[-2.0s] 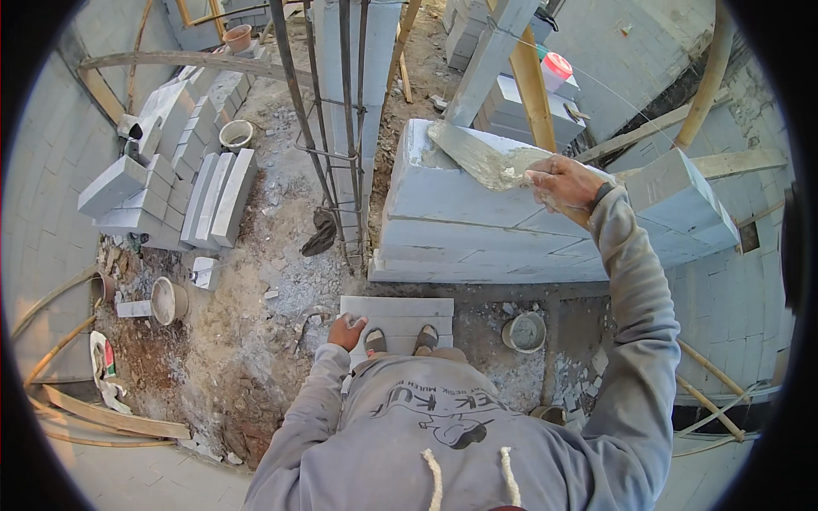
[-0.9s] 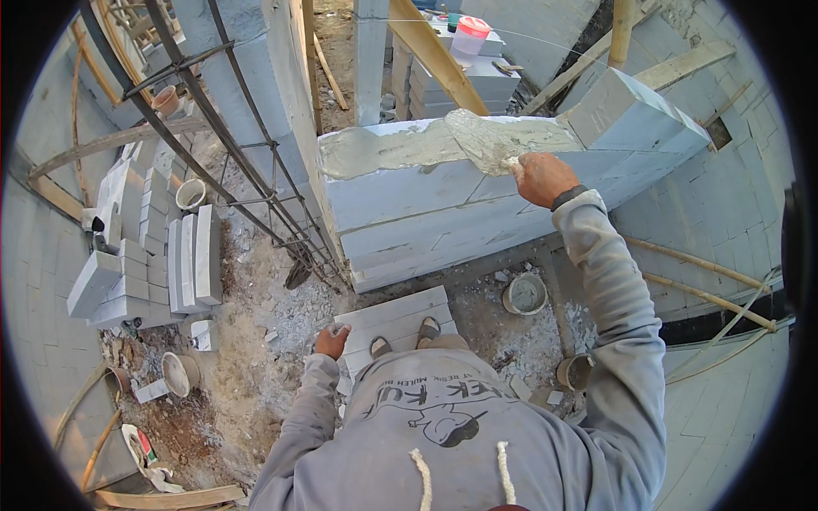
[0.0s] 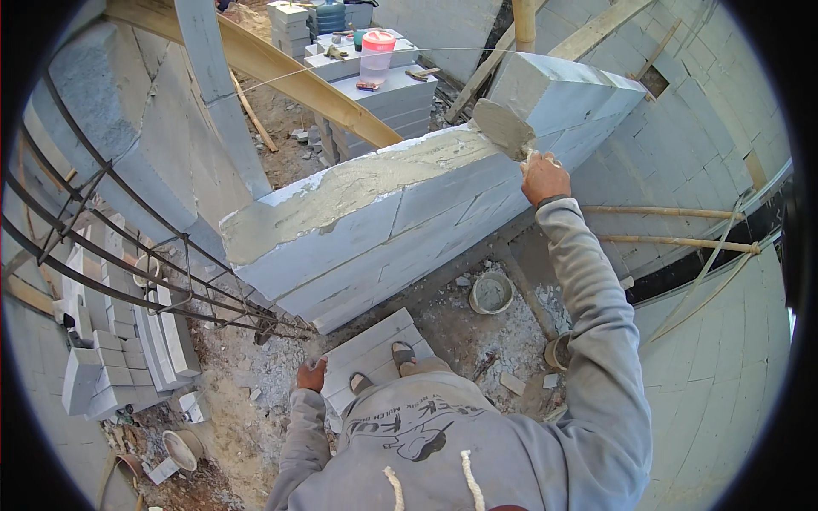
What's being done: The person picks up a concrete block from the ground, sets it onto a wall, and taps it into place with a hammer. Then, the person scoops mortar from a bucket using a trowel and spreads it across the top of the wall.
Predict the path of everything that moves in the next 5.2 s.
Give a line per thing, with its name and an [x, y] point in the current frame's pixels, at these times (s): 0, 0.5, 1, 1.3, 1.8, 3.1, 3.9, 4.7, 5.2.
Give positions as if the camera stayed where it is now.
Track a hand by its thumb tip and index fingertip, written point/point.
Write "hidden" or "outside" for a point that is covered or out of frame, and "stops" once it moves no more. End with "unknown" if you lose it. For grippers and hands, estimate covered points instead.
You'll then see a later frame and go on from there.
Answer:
steel trowel with wooden handle: [518, 144] [574, 216] [512, 148] [530, 118] [577, 159] [537, 297] [492, 291] [496, 295] [527, 283]
left hand: [322, 358]/[322, 362] [328, 366]/[326, 370] [326, 349]/[326, 355] [362, 340]/[359, 346] [369, 332]/[366, 336] [351, 332]/[350, 337] [451, 312]/[440, 314] [444, 313]/[433, 315] [453, 296]/[443, 295]
right hand: [526, 166]/[537, 162] [569, 233]/[576, 237] [531, 169]/[533, 169] [546, 137]/[546, 143] [594, 183]/[597, 177] [547, 306]/[548, 305] [493, 294]/[493, 297] [500, 304]/[500, 304] [528, 298]/[533, 297]

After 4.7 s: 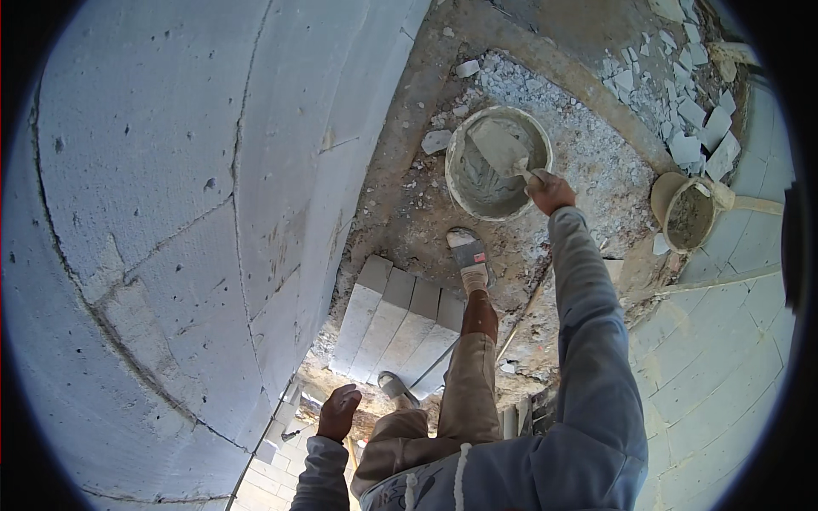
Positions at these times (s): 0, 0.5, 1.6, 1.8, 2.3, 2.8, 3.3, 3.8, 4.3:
steel trowel with wooden handle: [515, 160] [566, 206] hidden hidden hidden hidden hidden hidden hidden
left hand: [357, 395]/[353, 387] [340, 397]/[335, 381] [302, 463]/[306, 453] unknown
right hand: [529, 187]/[533, 175] [571, 267]/[590, 252] unknown

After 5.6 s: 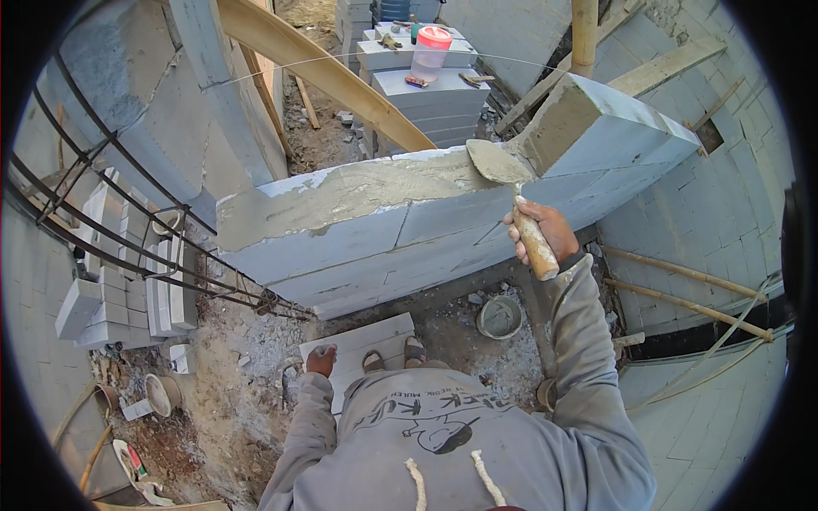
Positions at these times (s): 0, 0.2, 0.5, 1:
steel trowel with wooden handle: [515, 188] [468, 178] [384, 203] [520, 307]
left hand: [332, 346]/[333, 351] [336, 347]/[335, 352] [332, 349]/[333, 354] [326, 373]/[326, 380]
right hand: [521, 197]/[509, 219] [476, 181]/[468, 206] [403, 219]/[395, 245] [527, 329]/[521, 329]

